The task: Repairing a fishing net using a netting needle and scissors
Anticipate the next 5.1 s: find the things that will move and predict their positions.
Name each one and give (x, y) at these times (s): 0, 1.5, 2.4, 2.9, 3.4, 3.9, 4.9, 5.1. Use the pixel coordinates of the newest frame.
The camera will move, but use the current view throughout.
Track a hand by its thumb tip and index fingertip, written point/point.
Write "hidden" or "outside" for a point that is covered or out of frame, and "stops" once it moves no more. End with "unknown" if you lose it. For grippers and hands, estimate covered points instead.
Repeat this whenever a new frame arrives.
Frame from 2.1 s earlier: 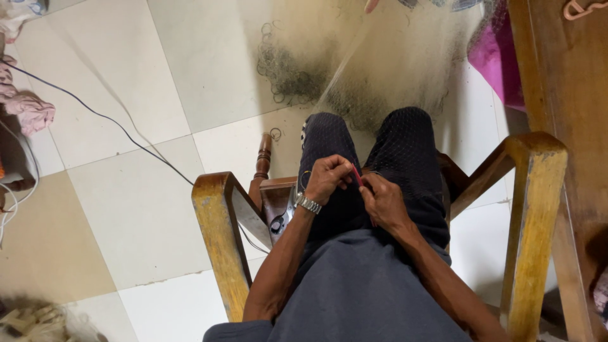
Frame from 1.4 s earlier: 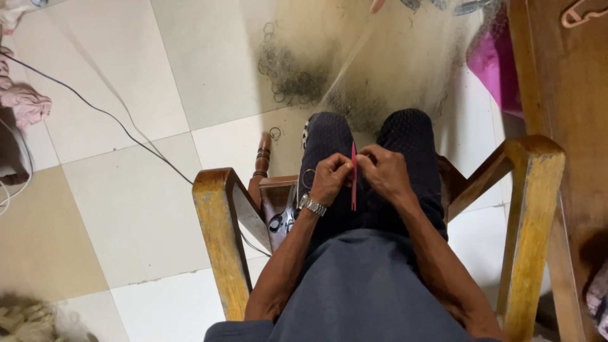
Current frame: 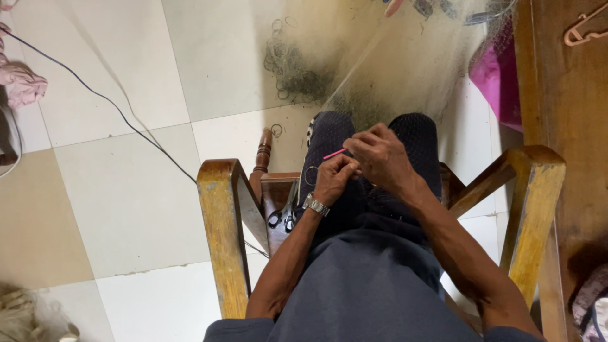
pink netting needle: (342, 152) (308, 184) (265, 202) (257, 208) (259, 200) (258, 207) (393, 164) (388, 164)
right hand: (354, 150)/(345, 145) (312, 186)/(306, 183) (276, 203)/(259, 196) (271, 208)/(258, 201) (267, 200)/(255, 193) (275, 208)/(265, 206) (397, 168)/(392, 164) (390, 166)/(386, 164)

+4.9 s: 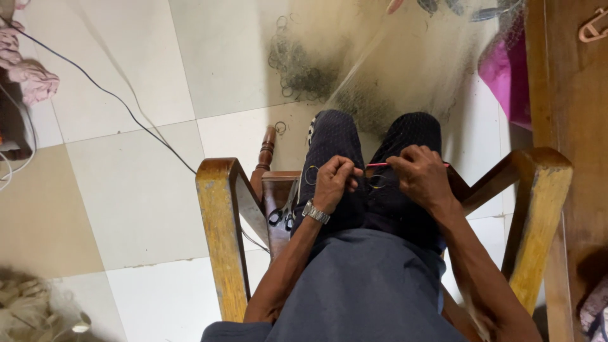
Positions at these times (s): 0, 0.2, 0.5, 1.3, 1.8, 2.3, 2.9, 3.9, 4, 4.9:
pink netting needle: (391, 164) (386, 164) (389, 166) (378, 159) (351, 166) (306, 218) (413, 134) (418, 124) (403, 129) (367, 173)
left hand: (349, 164)/(353, 168) (349, 164)/(353, 168) (350, 165)/(354, 169) (348, 167)/(352, 171) (350, 161)/(352, 164) (346, 165)/(351, 164) (353, 170)/(353, 171) (357, 199)/(357, 193) (358, 202)/(358, 196) (356, 204)/(355, 201)
right hand: (395, 168)/(390, 164) (389, 167)/(385, 164) (395, 168)/(389, 166) (377, 158)/(380, 162) (359, 163)/(354, 162) (319, 204)/(312, 203) (405, 140)/(409, 136) (418, 132)/(416, 125) (407, 135)/(404, 130) (374, 175)/(371, 174)

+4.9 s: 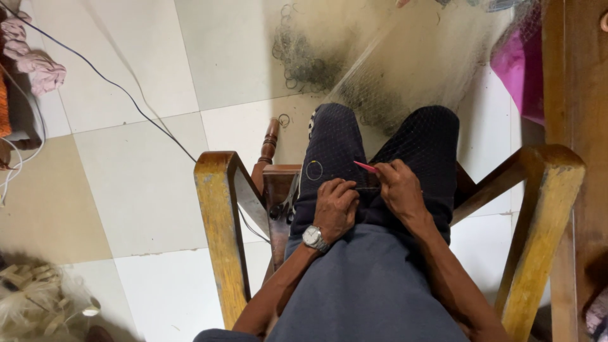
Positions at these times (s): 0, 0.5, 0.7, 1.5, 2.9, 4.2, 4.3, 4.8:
pink netting needle: (371, 169) (347, 163) (289, 169) (261, 162) (253, 171) (295, 170) (362, 117) (376, 173)
left hand: (358, 201)/(357, 198) (352, 207)/(352, 200) (348, 212)/(350, 199) (356, 170)/(358, 163) (360, 167)/(360, 161) (354, 165)/(355, 162) (358, 164)/(360, 163) (361, 163)/(361, 162)
right hand: (378, 172)/(375, 170) (343, 163)/(345, 163) (302, 171)/(297, 170) (273, 170)/(270, 166) (264, 175)/(264, 174) (305, 165)/(297, 162) (364, 126)/(359, 121) (383, 184)/(380, 176)

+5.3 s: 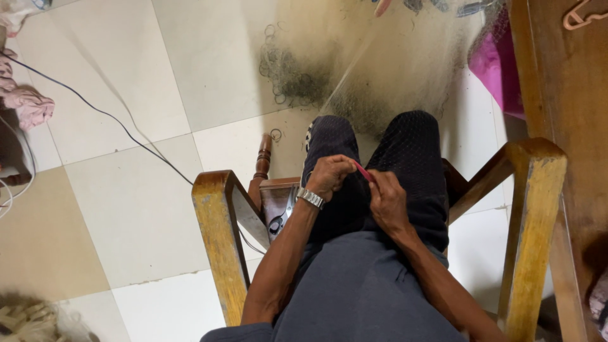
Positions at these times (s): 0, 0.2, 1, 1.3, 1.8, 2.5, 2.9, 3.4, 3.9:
pink netting needle: (364, 172) (358, 168) (358, 170) (361, 147) (355, 101) (253, 188) (253, 163) (250, 167) (242, 193)
right hand: (370, 182)/(367, 172) (360, 178)/(361, 166) (356, 156)/(357, 154) (361, 129)/(361, 128) (353, 103)/(349, 105) (257, 186)/(252, 193) (259, 166)/(252, 172) (260, 175)/(246, 164) (269, 189)/(242, 179)

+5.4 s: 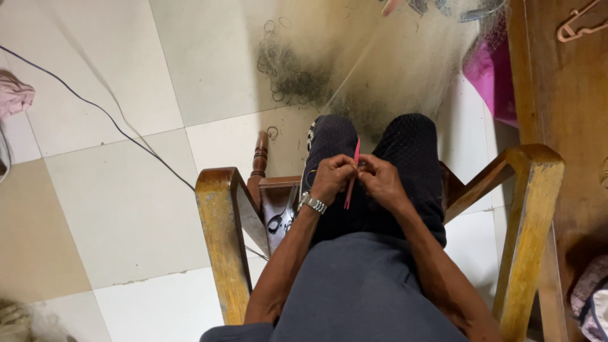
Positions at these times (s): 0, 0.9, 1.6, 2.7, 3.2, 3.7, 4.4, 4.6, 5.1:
pink netting needle: (352, 173) (354, 132) (393, 131) (387, 151) (384, 153) (367, 167) (235, 207) (233, 205) (271, 205)
left hand: (355, 169)/(356, 168) (356, 173)/(355, 172) (355, 172)/(356, 170) (355, 172)/(355, 170) (355, 171)/(354, 170) (355, 169)/(354, 168) (345, 179)/(345, 178) (344, 178)/(344, 177) (350, 173)/(351, 175)
right hand: (359, 172)/(355, 158) (360, 140)/(356, 135) (397, 124)/(397, 122) (378, 154)/(374, 159) (369, 161)/(371, 167) (353, 181)/(347, 177) (249, 206)/(233, 202) (243, 204)/(226, 199) (283, 197)/(274, 197)

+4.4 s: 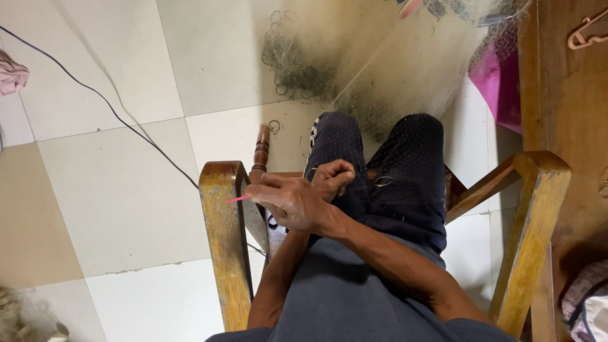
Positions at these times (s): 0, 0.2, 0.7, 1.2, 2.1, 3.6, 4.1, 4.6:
pink netting needle: (245, 198) (244, 196) (282, 198) (421, 146) (451, 129) (383, 190) (383, 185) (399, 142)
translucent fishing net with metal rings: (381, 75) (381, 73) (394, 75) (404, 74) (406, 77) (408, 81) (410, 81) (398, 80)
left hand: (353, 174)/(352, 174) (352, 173)/(352, 172) (358, 168)/(359, 170) (365, 169)/(364, 158) (377, 209)/(377, 206) (365, 174)/(367, 173) (361, 169)/(363, 169) (359, 168)/(363, 170)
right hand: (260, 198)/(243, 193) (254, 195)/(237, 190) (294, 190)/(285, 190) (422, 152)/(419, 144) (448, 135)/(444, 131) (382, 195)/(379, 184) (384, 192)/(381, 176) (392, 150)/(390, 136)

